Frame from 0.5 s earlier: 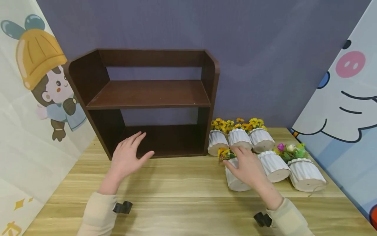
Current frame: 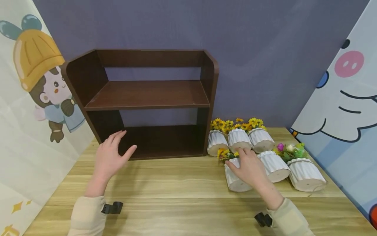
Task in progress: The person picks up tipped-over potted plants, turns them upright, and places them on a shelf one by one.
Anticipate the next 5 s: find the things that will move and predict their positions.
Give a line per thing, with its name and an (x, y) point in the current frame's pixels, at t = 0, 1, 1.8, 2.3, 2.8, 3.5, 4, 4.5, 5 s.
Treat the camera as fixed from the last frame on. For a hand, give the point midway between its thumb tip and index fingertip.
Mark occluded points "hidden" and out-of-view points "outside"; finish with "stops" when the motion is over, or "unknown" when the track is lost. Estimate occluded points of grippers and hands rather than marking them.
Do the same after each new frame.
left hand: (130, 140) (95, 128) (90, 119) (91, 120) stops
right hand: (234, 157) (237, 158) (237, 155) (238, 157) (239, 158) (237, 164) (235, 161) (238, 156) (240, 156)

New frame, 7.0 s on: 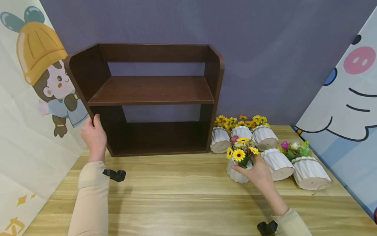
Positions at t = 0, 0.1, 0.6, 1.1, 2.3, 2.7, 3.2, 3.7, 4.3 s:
white ribbed pot with yellow and pink flowers: (240, 168) (240, 169) (240, 169) (238, 170) (218, 156) (213, 151) (201, 143) (192, 135) (179, 123)
right hand: (245, 159) (245, 160) (245, 162) (243, 161) (220, 145) (213, 139) (202, 130) (191, 119) (179, 106)

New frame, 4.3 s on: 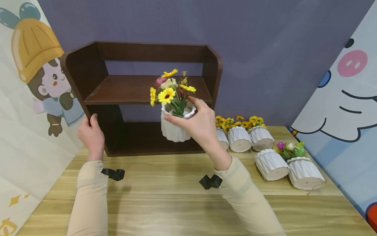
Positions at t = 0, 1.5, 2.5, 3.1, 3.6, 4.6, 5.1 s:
white ribbed pot with yellow and pink flowers: (178, 123) (164, 97) (156, 90) (152, 88) (149, 87) (147, 86) (141, 84)
right hand: (178, 105) (163, 77) (155, 72) (151, 71) (148, 70) (151, 74) (144, 73)

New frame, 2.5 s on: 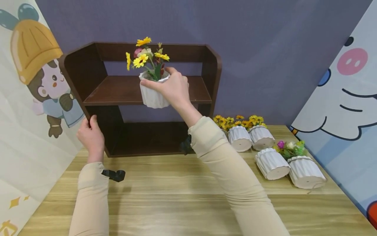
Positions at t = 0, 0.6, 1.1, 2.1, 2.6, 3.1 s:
white ribbed pot with yellow and pink flowers: (156, 90) (152, 88) (148, 87) (147, 86) (141, 84) (138, 83)
right hand: (154, 72) (150, 72) (147, 70) (150, 75) (144, 73) (140, 72)

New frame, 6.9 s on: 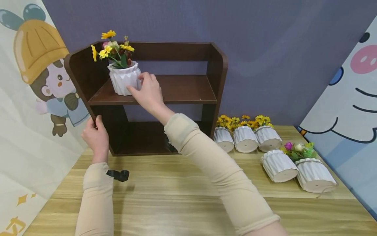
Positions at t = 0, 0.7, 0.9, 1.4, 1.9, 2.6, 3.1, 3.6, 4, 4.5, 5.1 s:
right hand: (133, 82) (145, 85) (149, 88) (160, 100) (170, 111) (192, 121) (205, 127) (218, 133) (229, 136) (240, 140) (252, 145)

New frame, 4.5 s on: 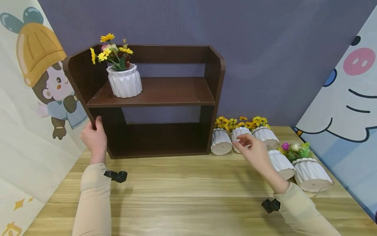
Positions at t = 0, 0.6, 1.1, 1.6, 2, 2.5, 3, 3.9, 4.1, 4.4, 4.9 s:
white ribbed pot with red succulent: (278, 166) (278, 166) (278, 166) (278, 166) (278, 166) (276, 166) (275, 166) (273, 164) (271, 164) stops
right hand: (238, 141) (249, 145) (260, 149) (270, 154) (272, 155) (269, 156) (268, 157) (271, 158) (272, 156) (274, 155) (275, 163)

